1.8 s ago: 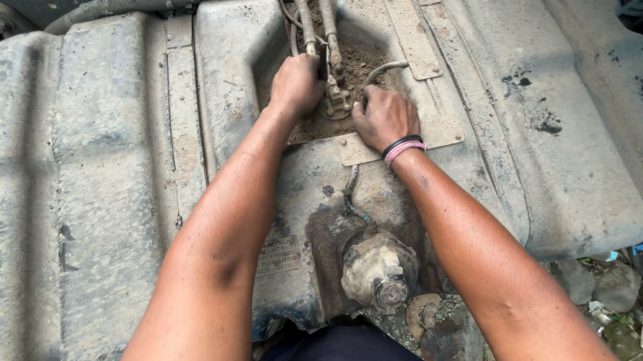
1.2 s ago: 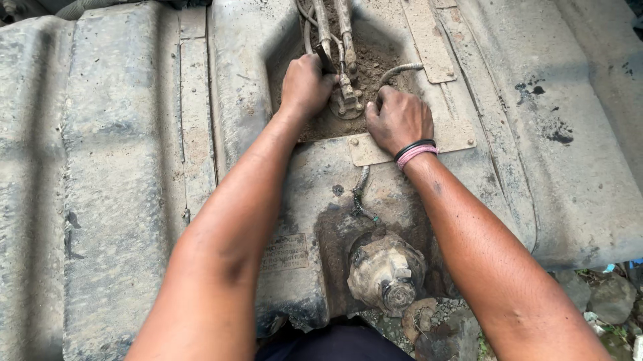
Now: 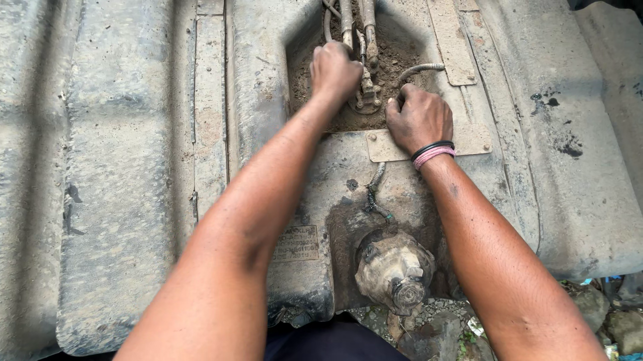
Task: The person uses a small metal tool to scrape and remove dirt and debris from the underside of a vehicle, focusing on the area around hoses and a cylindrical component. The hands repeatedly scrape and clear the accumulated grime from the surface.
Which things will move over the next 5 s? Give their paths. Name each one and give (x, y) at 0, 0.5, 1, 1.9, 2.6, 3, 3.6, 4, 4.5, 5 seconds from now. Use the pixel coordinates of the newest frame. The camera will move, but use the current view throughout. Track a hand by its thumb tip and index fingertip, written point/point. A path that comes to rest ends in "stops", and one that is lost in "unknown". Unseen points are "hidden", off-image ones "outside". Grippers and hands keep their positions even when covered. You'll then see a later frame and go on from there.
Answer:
thin dark metal scraper blade: (356, 52) hidden hidden (361, 52) (387, 50) (405, 48) (398, 57) (381, 61) (387, 70) (377, 73)
left hand: (344, 64)/(352, 59) (343, 63)/(344, 59) (346, 59)/(354, 57) (353, 60)/(351, 61) (358, 59)/(363, 52) (390, 78)/(389, 71) (313, 78)/(291, 66) (306, 88)/(278, 77) (295, 87)/(276, 72) (293, 86)/(277, 74)
right hand: (398, 100)/(403, 112) (398, 99)/(401, 111) (395, 99)/(401, 110) (395, 101)/(403, 113) (398, 99)/(403, 111) (391, 79)/(397, 62) (385, 68)/(386, 66) (370, 72)/(373, 72) (371, 79)/(375, 83) (372, 79)/(372, 77)

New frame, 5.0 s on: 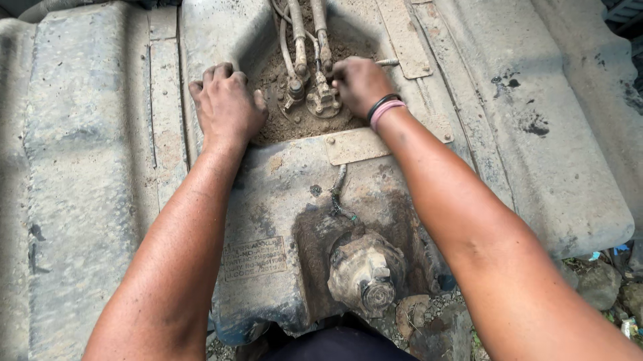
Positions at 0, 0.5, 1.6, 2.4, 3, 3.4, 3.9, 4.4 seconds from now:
thin dark metal scraper blade: (337, 74) (347, 65) (345, 63) (354, 59) (339, 63) (347, 60) (352, 57) (350, 56)
right hand: (333, 81)/(333, 79) (337, 75)/(340, 78) (335, 72)/(337, 78) (347, 64)/(348, 73) (341, 66)/(337, 68) (348, 68)/(355, 76) (342, 68)/(344, 74) (339, 72)/(339, 78)

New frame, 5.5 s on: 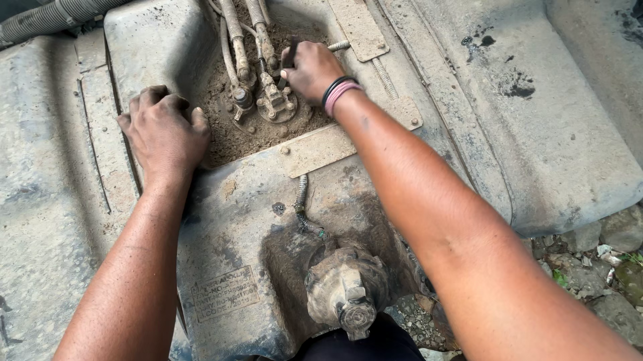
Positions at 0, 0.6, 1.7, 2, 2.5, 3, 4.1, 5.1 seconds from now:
thin dark metal scraper blade: (289, 60) (289, 57) (297, 52) (298, 51) (291, 59) (291, 69) (312, 55) (308, 63)
left hand: (194, 118)/(184, 115) (193, 114)/(184, 112) (196, 118)/(186, 115) (196, 122)/(185, 116) (195, 121)/(185, 115) (202, 117)/(188, 115) (202, 121)/(205, 118) (199, 120)/(188, 116)
right hand: (284, 70)/(290, 79) (297, 63)/(297, 73) (286, 63)/(294, 74) (295, 62)/(298, 74) (276, 75)/(282, 81) (287, 77)/(282, 72) (306, 66)/(309, 69) (311, 72)/(318, 89)

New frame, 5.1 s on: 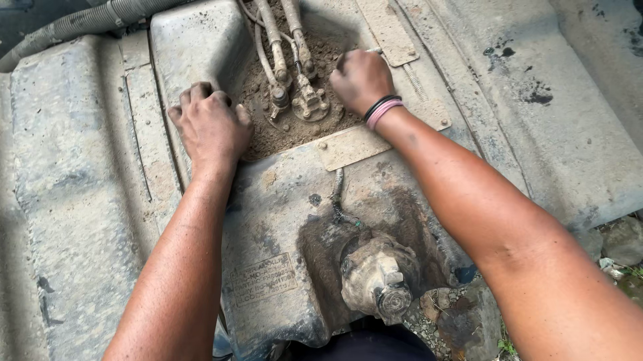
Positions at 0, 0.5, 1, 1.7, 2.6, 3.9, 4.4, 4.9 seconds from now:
thin dark metal scraper blade: (341, 65) (330, 72) (341, 63) (340, 75) (337, 69) (332, 84) (336, 85) (345, 76)
right hand: (342, 74)/(348, 90) (333, 79)/(338, 94) (338, 80)/(337, 90) (337, 83)/(338, 95) (335, 83)/(337, 97) (326, 98)/(329, 108) (323, 100)/(330, 106) (330, 94)/(332, 105)

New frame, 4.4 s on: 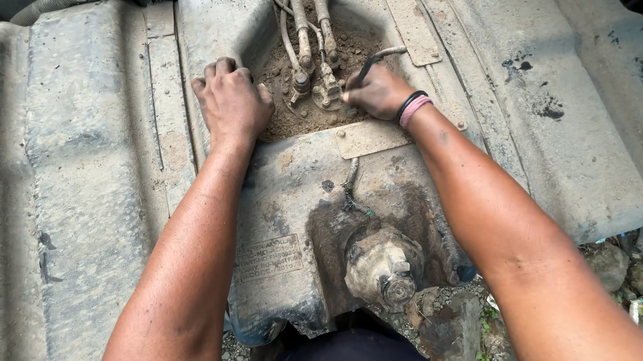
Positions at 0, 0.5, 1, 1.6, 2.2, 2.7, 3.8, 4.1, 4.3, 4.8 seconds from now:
thin dark metal scraper blade: (360, 76) (370, 68) (359, 74) (365, 64) (362, 65) (367, 61) (367, 64) (369, 60) (368, 61) (363, 63)
left hand: (255, 90)/(241, 87) (255, 90)/(239, 84) (256, 91)/(239, 86) (262, 91)/(243, 86) (263, 92)/(243, 86) (269, 90)/(245, 89) (265, 93)/(246, 89) stops
right hand: (345, 90)/(350, 97) (353, 85)/(354, 96) (352, 87)/(357, 99) (354, 71)/(360, 83) (352, 76)/(355, 86) (358, 78)/(363, 93) (350, 75)/(351, 88) (363, 71)/(364, 86) (351, 75)/(354, 87) (352, 77)/(359, 93)

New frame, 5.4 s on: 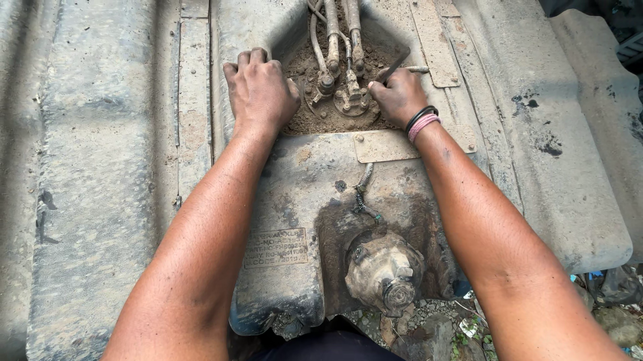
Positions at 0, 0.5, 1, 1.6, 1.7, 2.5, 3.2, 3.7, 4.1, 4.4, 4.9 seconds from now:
thin dark metal scraper blade: (390, 72) (390, 71) (384, 74) (378, 77) (391, 68) (370, 77) (367, 78) (367, 78) (365, 80) (367, 78) (375, 71)
left hand: (284, 84)/(269, 76) (285, 83)/(269, 75) (283, 83)/(269, 79) (284, 84)/(272, 79) (286, 85)/(272, 80) (285, 86)/(270, 79) (283, 86)/(278, 89) (285, 89)/(281, 86) stops
right hand: (375, 82)/(380, 101) (374, 82)/(380, 99) (372, 78)/(378, 84) (366, 85)/(367, 98) (365, 84)/(363, 94) (354, 89)/(356, 100) (345, 87)/(348, 91) (348, 82)/(350, 87) (338, 89)/(343, 94) (351, 81)/(353, 84) (352, 78)/(356, 87)

